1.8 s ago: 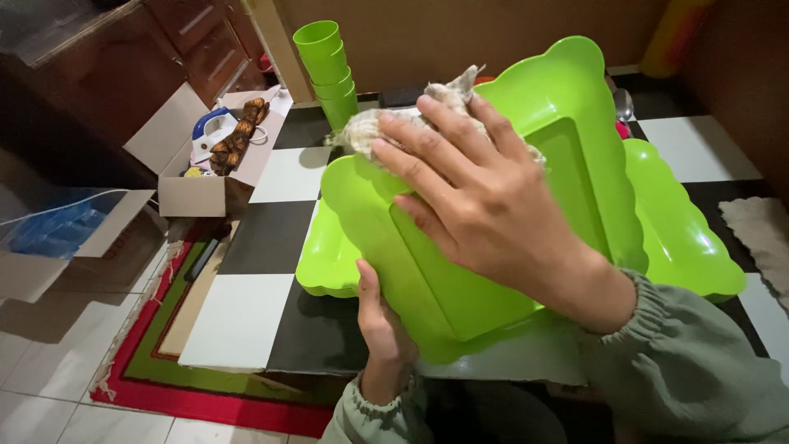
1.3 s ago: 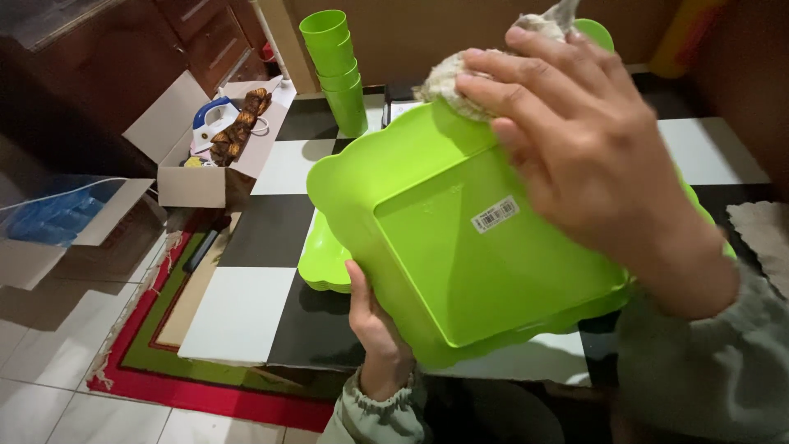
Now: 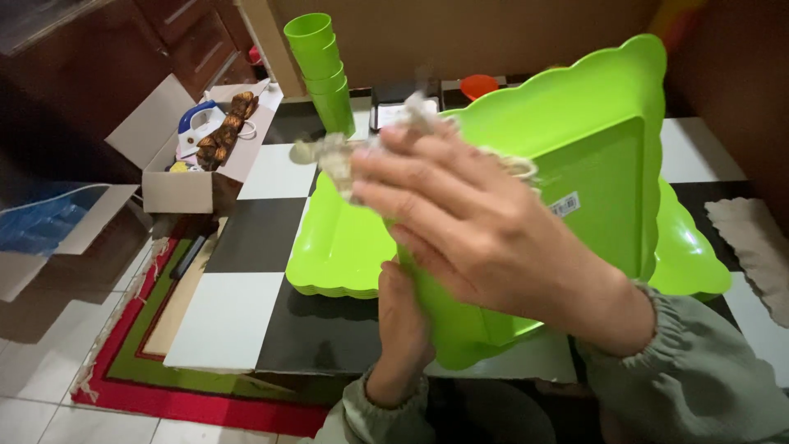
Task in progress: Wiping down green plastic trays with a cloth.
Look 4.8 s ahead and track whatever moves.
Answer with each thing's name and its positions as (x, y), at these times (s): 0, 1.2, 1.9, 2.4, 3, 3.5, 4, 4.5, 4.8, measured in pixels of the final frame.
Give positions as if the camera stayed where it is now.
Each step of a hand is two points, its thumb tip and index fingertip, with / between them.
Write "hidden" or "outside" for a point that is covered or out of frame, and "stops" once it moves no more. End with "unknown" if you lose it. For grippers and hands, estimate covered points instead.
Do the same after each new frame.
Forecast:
green square plastic tray: (542, 216) (444, 173) (409, 175) (434, 187) (498, 239) (504, 252) (508, 269) (499, 254) (485, 235)
off-white wiping cloth: (388, 148) (387, 233) (453, 204) (546, 200) (599, 193) (598, 193) (606, 160) (564, 131) (519, 92)
left hand: (390, 262)/(437, 234) (335, 233)/(373, 205) (313, 237)/(351, 203) (326, 232)/(376, 203) (362, 230)/(406, 210) (361, 238)/(395, 217) (381, 240)/(420, 235) (367, 241)/(403, 226) (354, 246)/(398, 223)
right hand: (389, 236)/(362, 187) (399, 306)/(379, 255) (457, 266)/(440, 226) (539, 250)/(543, 207) (616, 224)/(616, 170) (604, 242)/(609, 184) (623, 225)/(612, 168) (583, 171)/(565, 128) (536, 131)/(523, 85)

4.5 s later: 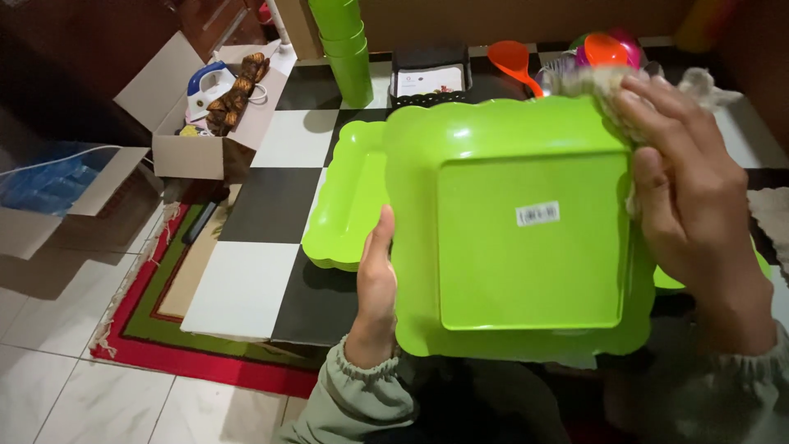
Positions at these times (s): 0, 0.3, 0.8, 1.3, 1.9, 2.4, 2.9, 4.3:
green square plastic tray: (528, 232) (514, 211) (528, 222) (548, 190) (494, 148) (443, 136) (458, 150) (525, 240)
off-white wiping cloth: (623, 99) (574, 52) (520, 101) (409, 142) (382, 166) (411, 214) (509, 195) (639, 84)
left hand: (388, 212)/(425, 198) (374, 217)/(420, 194) (401, 225)/(447, 219) (432, 253)/(457, 241) (399, 228)/(420, 192) (343, 217)/(371, 191) (347, 212)/(375, 185) (385, 221)/(427, 225)
right hand: (640, 145)/(624, 95) (589, 97)/(580, 44) (501, 124)/(494, 88) (396, 247)/(381, 188) (400, 273)/(377, 187) (424, 283)/(399, 234) (527, 254)/(507, 210) (659, 117)/(628, 73)

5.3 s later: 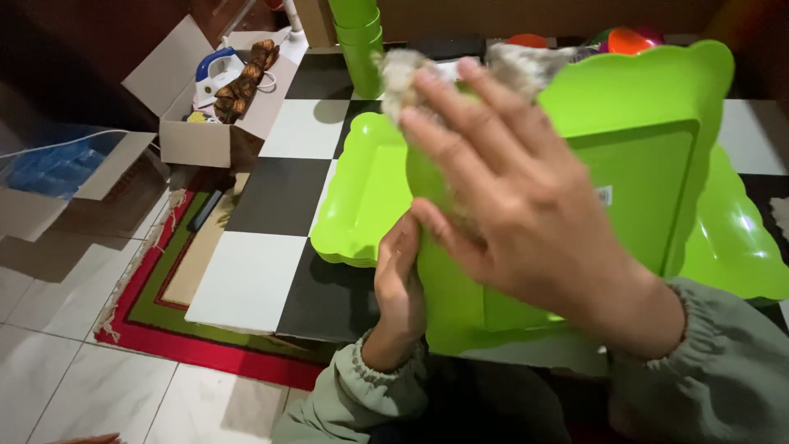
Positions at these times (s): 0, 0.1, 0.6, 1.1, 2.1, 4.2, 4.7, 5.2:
green square plastic tray: (567, 203) (562, 202) (453, 146) (473, 135) (524, 185) hidden (680, 208) (637, 203)
off-white wiping cloth: (462, 80) (446, 99) (386, 210) (420, 187) (669, 71) hidden outside outside
left hand: (401, 227)/(433, 208) (402, 230)/(429, 252) (346, 210)/(381, 211) (348, 200)/(376, 173) (371, 200)/(410, 181) (605, 267)/(653, 237) (595, 267)/(657, 248) (637, 281)/(671, 252)
right hand: (412, 206)/(412, 112) (402, 236)/(399, 143) (407, 310)/(373, 230) (439, 245)/(416, 182) (718, 103)/(719, 17) unknown

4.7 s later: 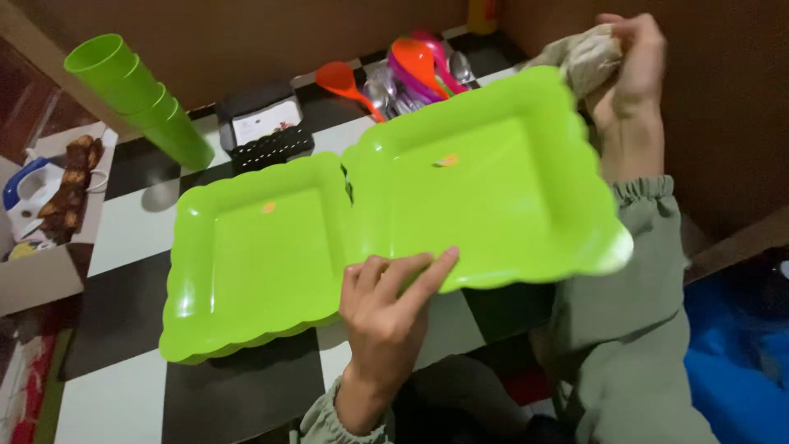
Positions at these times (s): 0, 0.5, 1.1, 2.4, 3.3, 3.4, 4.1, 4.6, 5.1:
off-white wiping cloth: (579, 59) (616, 25) (632, 29) (447, 159) (326, 148) (345, 147) (264, 261) (242, 239) (296, 240)
green square plastic tray: (261, 257) (261, 257) (261, 257) (261, 189) (380, 246) (366, 244) (393, 282) (385, 275) (384, 276)
left hand: (425, 281)/(455, 249) (474, 268)/(486, 233) (353, 252)/(346, 236) (125, 181)/(138, 169) (241, 249)/(287, 236) (239, 251)/(290, 237) (280, 277)/(324, 241) (274, 275)/(317, 254) (256, 275)/(312, 249)
right hand: (619, 30)/(589, 29) (652, 14)/outside (626, 15)/(608, 0) (431, 170)/(432, 155) (377, 164)/(338, 102) (385, 163)/(362, 93) (296, 277)/(216, 247) (282, 258)/(223, 201) (298, 222)/(277, 194)

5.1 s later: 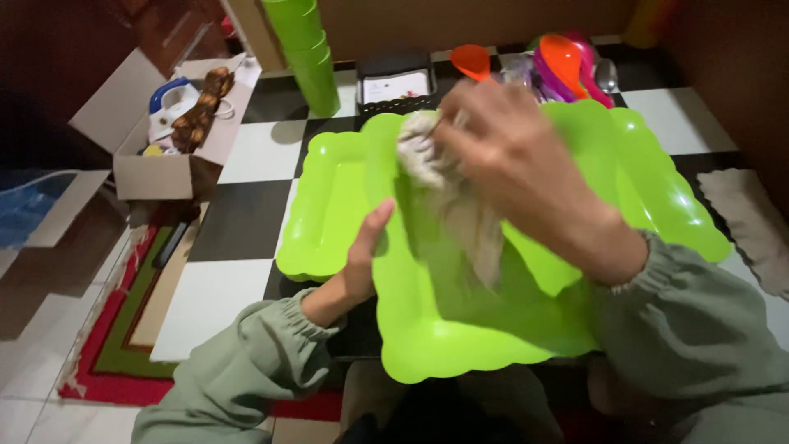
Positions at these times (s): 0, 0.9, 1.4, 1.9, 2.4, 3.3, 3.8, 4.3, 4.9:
off-white wiping cloth: (444, 179) (511, 99) (518, 112) (472, 187) (546, 133) (439, 176) (382, 216) (370, 163) (465, 79)
green square plastic tray: (499, 241) (437, 209) (404, 160) (410, 158) (416, 157) (412, 157) (436, 147) (478, 176) (458, 183)
left hand: (385, 205)/(433, 200) (355, 194)/(408, 194) (302, 164)/(359, 143) (313, 154)/(367, 143) (305, 153)/(369, 132) (298, 146)/(371, 139) (316, 184)/(370, 165) (352, 214)/(374, 157) (382, 212)/(387, 170)
right hand: (449, 163)/(444, 132) (518, 110)/(520, 63) (529, 134)/(526, 97) (493, 178)/(489, 171) (572, 126)/(563, 83) (467, 206)/(440, 159) (381, 265)/(344, 220) (375, 189)/(304, 183) (458, 96)/(457, 33)

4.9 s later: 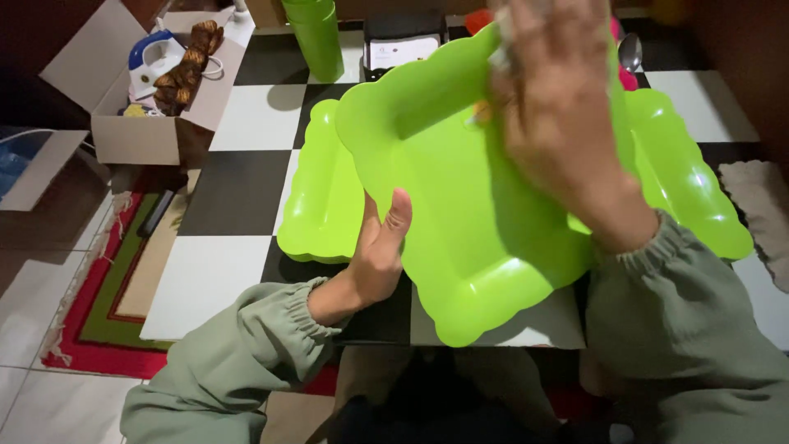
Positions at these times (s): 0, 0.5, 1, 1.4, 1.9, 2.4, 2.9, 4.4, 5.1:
off-white wiping cloth: (508, 49) (546, 77) (456, 115) (418, 133) (389, 199) (455, 115) (547, 71) (412, 227) (427, 181)
green square plastic tray: (487, 166) (483, 162) (494, 170) (520, 173) (466, 141) (463, 147) (457, 149) (430, 112) (420, 109)
left hand: (405, 193)/(410, 147) (403, 185)/(407, 138) (412, 195)/(406, 143) (432, 214)/(436, 171) (353, 167)/(408, 148) (359, 173)/(380, 147) (356, 178)/(371, 145) (291, 137)/(353, 107) (286, 133)/(352, 108)
right hand: (496, 69)/outside (561, 71)/outside (461, 163)/(453, 88) (417, 185)/(406, 113) (386, 252)/(371, 177) (446, 159)/(441, 85) (538, 85)/outside (400, 275)/(406, 186) (428, 225)/(410, 169)

